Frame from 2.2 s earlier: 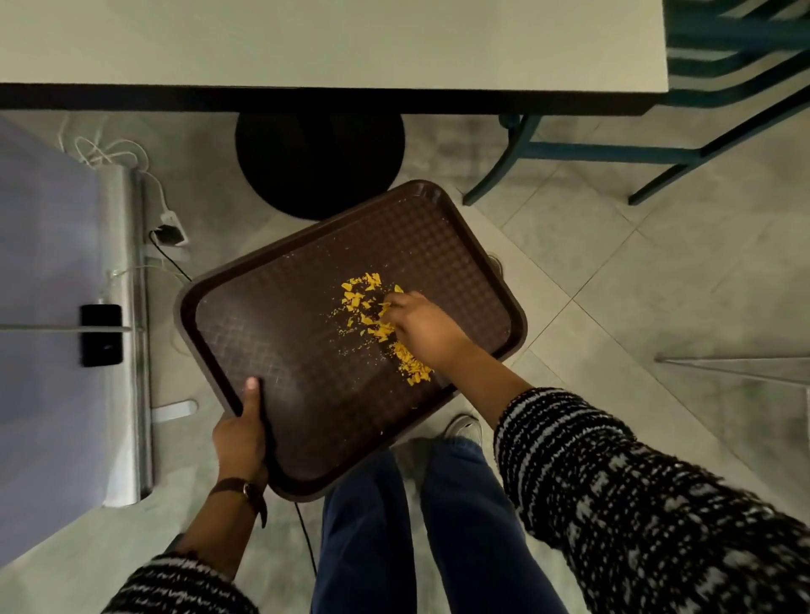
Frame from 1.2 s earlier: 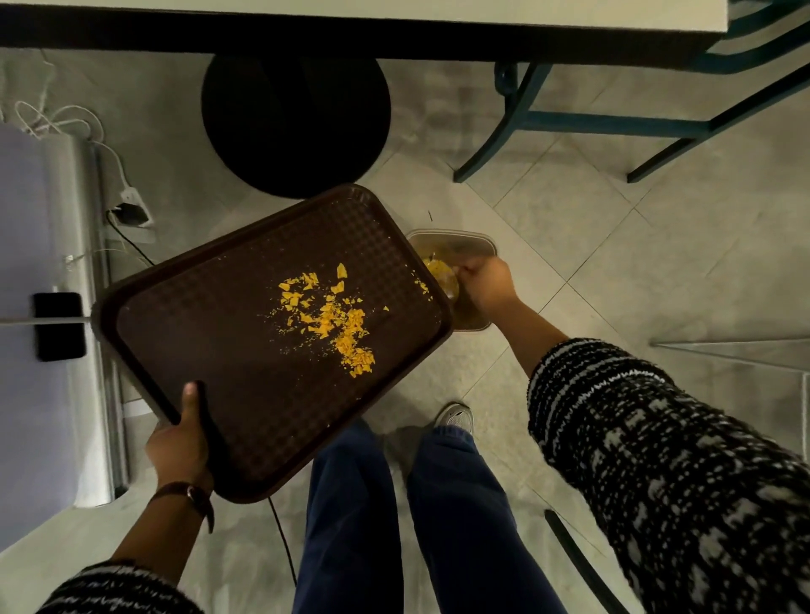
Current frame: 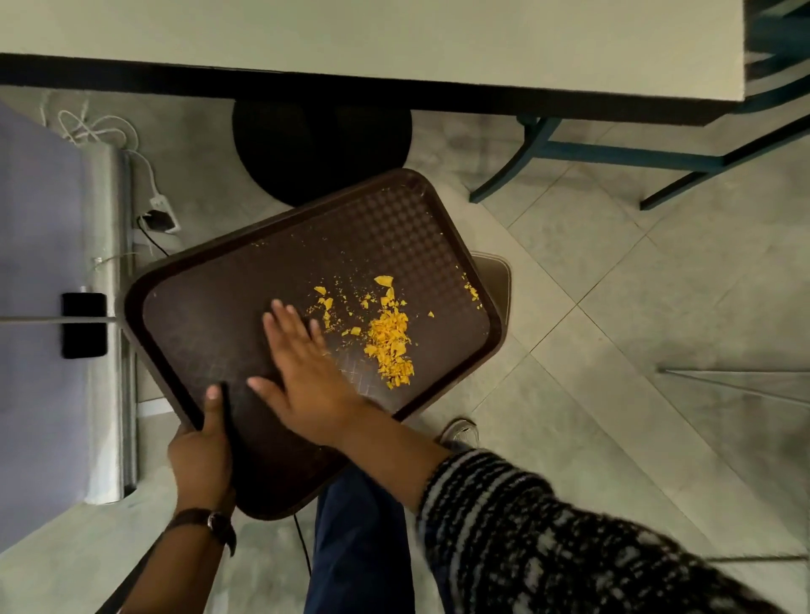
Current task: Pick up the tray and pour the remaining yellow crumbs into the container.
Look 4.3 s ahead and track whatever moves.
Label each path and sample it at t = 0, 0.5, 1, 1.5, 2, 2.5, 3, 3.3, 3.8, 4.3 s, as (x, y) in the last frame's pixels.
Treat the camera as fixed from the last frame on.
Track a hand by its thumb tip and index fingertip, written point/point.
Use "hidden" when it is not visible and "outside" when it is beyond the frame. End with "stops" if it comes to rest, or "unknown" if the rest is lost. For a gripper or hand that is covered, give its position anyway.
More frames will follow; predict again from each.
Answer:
brown plastic tray: (315, 339) (299, 334) (287, 339) (272, 336) (290, 343) (265, 335) (258, 319) (273, 308) (305, 310) (308, 304)
yellow crumbs: (386, 333) (414, 329) (415, 331) (419, 324) (447, 330) (428, 344) (422, 318) (430, 306) (442, 296) (442, 287)
left hand: (211, 384)/(225, 419) (207, 386)/(220, 411) (188, 390)/(208, 416) (178, 392)/(187, 410) (192, 389)/(192, 402) (157, 374)/(167, 405) (148, 354)/(162, 371) (184, 333)/(187, 375) (227, 331)/(221, 372) (260, 346)/(256, 379)
right hand: (255, 376)/(273, 314) (343, 321)/(386, 290) (319, 376)/(351, 323) (311, 387)/(356, 340) (297, 328)/(336, 278) (420, 279)/(413, 269) (438, 308)/(425, 297) (408, 321)/(425, 292) (431, 319)/(429, 313) (459, 284)/(446, 282)

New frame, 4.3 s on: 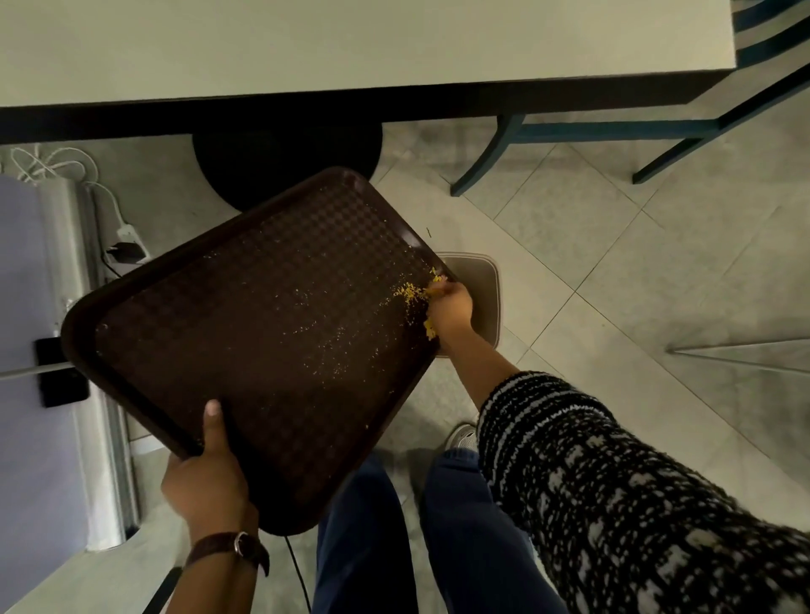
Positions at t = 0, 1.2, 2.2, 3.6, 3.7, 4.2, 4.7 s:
brown plastic tray: (266, 342) (224, 368) (220, 371) (236, 364) (240, 365) (275, 352) (382, 335)
yellow crumbs: (420, 299) (400, 314) (412, 302) (426, 308) (423, 311) (409, 301) (470, 304)
left hand: (210, 400)/(217, 430) (142, 431)/(153, 463) (147, 435)/(161, 458) (161, 405)/(163, 428) (160, 403)/(171, 427) (222, 414)/(225, 413) (390, 411)/(371, 394)
right hand: (439, 293)/(424, 293) (469, 285)/(465, 286) (365, 327)/(410, 299) (401, 351)/(425, 317) (388, 367)/(406, 324) (418, 353)/(426, 332) (453, 374)/(472, 363)

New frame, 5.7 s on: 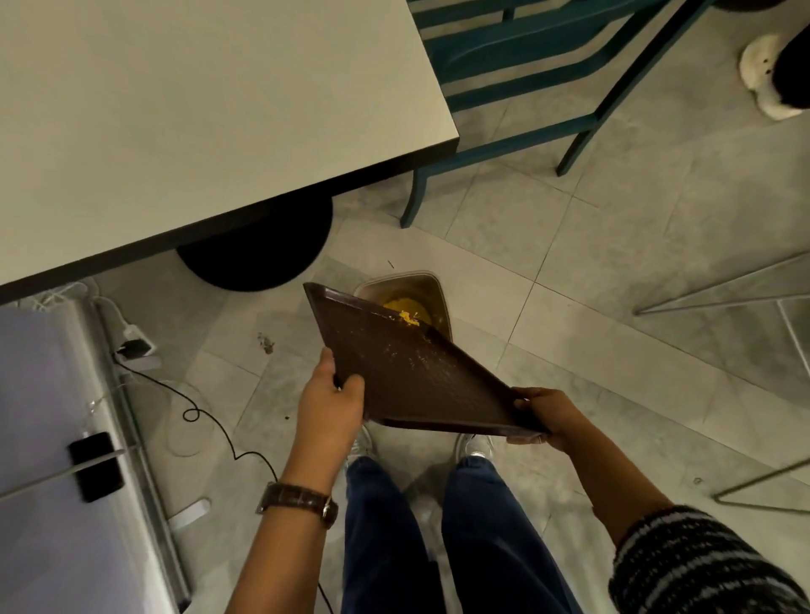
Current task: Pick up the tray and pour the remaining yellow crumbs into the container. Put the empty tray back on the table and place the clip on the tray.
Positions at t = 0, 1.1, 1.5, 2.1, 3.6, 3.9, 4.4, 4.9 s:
brown plastic tray: (411, 370) (411, 374) (410, 372) (399, 392) outside outside outside outside
left hand: (351, 375)/(342, 341) (354, 368)/(364, 349) (350, 371)/(366, 359) (325, 398)/(336, 372) outside outside outside outside
right hand: (522, 406)/(507, 396) (517, 407)/(507, 405) (521, 405)/(510, 400) (522, 414)/(513, 403) outside/(87, 169) outside/(40, 215) (140, 82)/(179, 100) outside/(186, 7)

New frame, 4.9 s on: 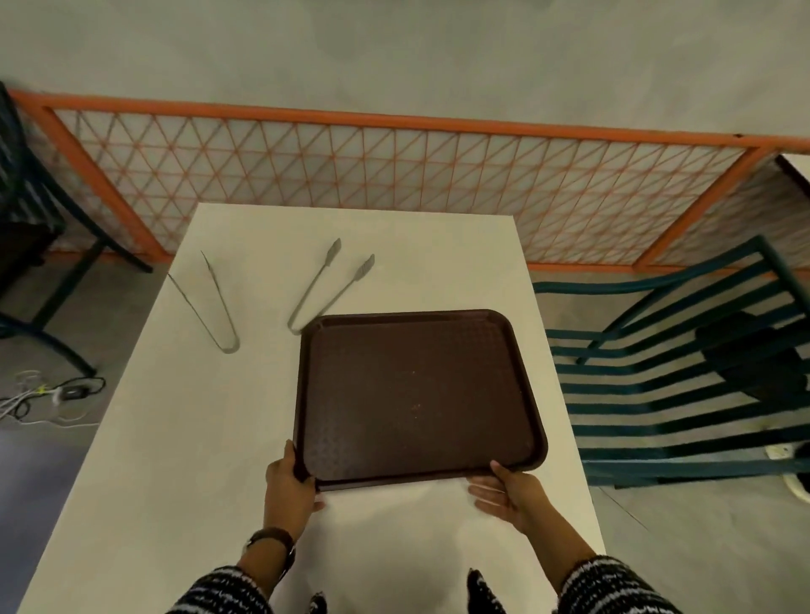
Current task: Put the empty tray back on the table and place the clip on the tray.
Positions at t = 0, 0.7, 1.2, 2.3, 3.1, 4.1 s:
brown plastic tray: (415, 396) (429, 341) (432, 335) (422, 328) stops
metal tongs: (327, 291) (327, 291) (327, 291) (298, 312) (307, 348) (477, 335)
metal tongs: (209, 308) (209, 308) (209, 308) (209, 308) (200, 298) (386, 323)
left hand: (313, 468)/(315, 448) (332, 399)/(323, 364) (289, 392)/(278, 375) (168, 400)/(162, 385) (238, 316)/(184, 311) (414, 350)/(369, 332)
right hand: (490, 465)/(481, 473) (494, 403)/(485, 409) (426, 398)/(415, 422) (243, 348)/(280, 344) (275, 365)/(308, 323) (463, 358)/(496, 326)

